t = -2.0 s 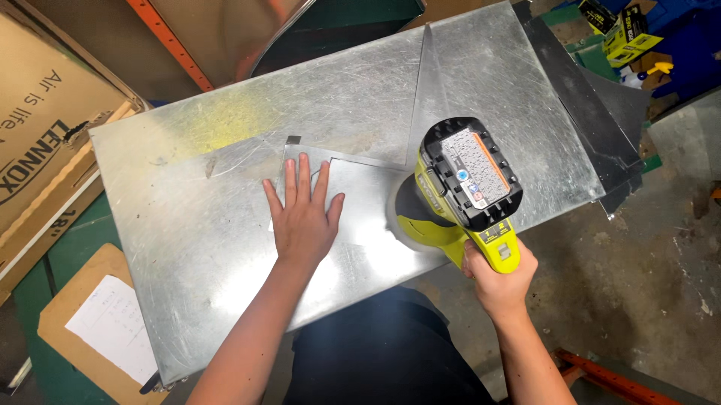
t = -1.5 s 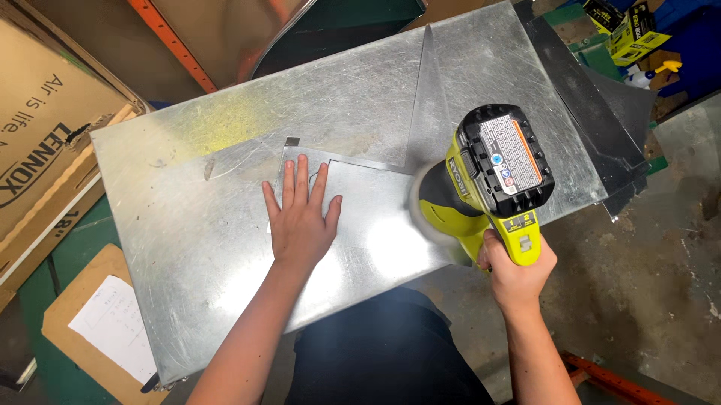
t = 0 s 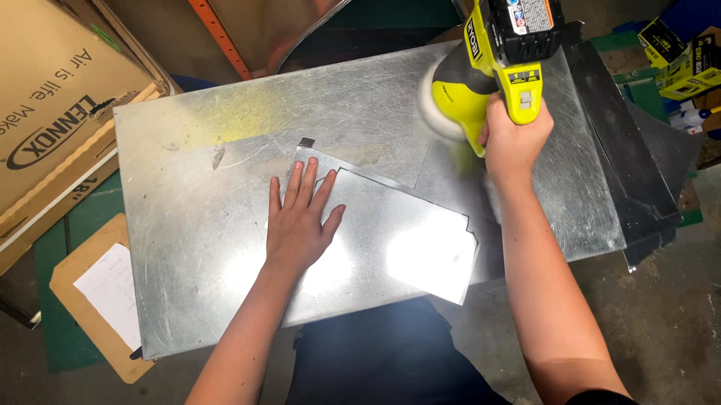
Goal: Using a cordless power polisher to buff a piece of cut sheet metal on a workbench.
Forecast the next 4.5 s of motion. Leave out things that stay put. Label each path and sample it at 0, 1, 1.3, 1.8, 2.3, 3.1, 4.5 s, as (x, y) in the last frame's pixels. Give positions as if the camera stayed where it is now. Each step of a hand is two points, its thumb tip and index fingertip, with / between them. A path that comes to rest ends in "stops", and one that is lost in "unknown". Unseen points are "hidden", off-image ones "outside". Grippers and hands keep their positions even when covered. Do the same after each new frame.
lime-green Ryobi cordless polisher: (487, 68) (479, 146) (475, 187) (504, 207) (462, 222) (397, 197) (339, 164)
left hand: (344, 207)/(334, 173) (345, 207)/(335, 173) (344, 207)/(334, 173) (344, 208)/(334, 172) (342, 207)/(332, 172) (276, 212)/(254, 177) (274, 207)/(256, 177)
right hand: (494, 98)/(496, 101) (480, 192)/(484, 205) (479, 232)/(482, 245) (499, 252)/(502, 259) (467, 273)/(471, 286) (413, 252)/(418, 254) (360, 217)/(368, 218)

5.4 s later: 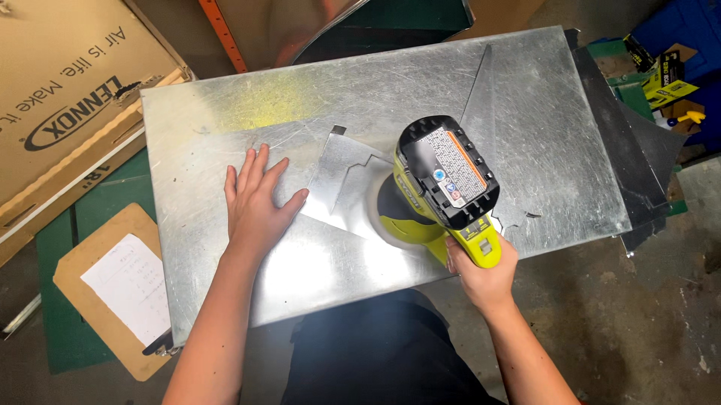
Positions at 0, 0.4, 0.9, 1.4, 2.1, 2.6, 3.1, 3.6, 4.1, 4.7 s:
lime-green Ryobi cordless polisher: (434, 194) (461, 193) (492, 193) (523, 178) (523, 111) (520, 109) (586, 93) (632, 110) (627, 111) (619, 121)
cut sheet metal piece with pointed spike: (363, 197) (363, 197) (363, 197) (363, 197) (363, 197) (363, 197) (363, 197) (363, 197) (363, 197) (472, 276)
left hand: (307, 193)/(288, 163) (332, 197)/(339, 165) (357, 200)/(356, 173) (357, 199)/(357, 173) unknown
right hand: (448, 245)/(453, 243) (468, 244)/(474, 247) (493, 239)/(497, 249) (520, 219)/(524, 230) (545, 144)/(523, 161) (554, 147)/(518, 161) (652, 133)/(584, 146) (686, 150)/(626, 164) (672, 150)/(623, 161) (689, 207)/(661, 192)

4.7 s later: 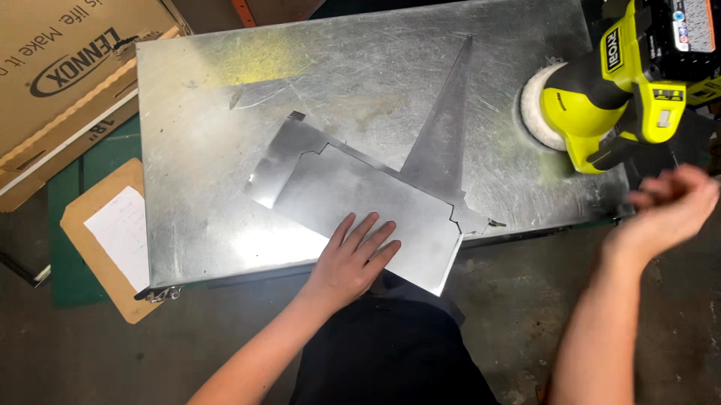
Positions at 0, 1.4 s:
cut sheet metal piece with pointed spike: (368, 200) (343, 155)
left hand: (384, 253)/(396, 243) (307, 176)/(296, 183)
right hand: (690, 186)/(663, 171) (599, 196)/(596, 197)

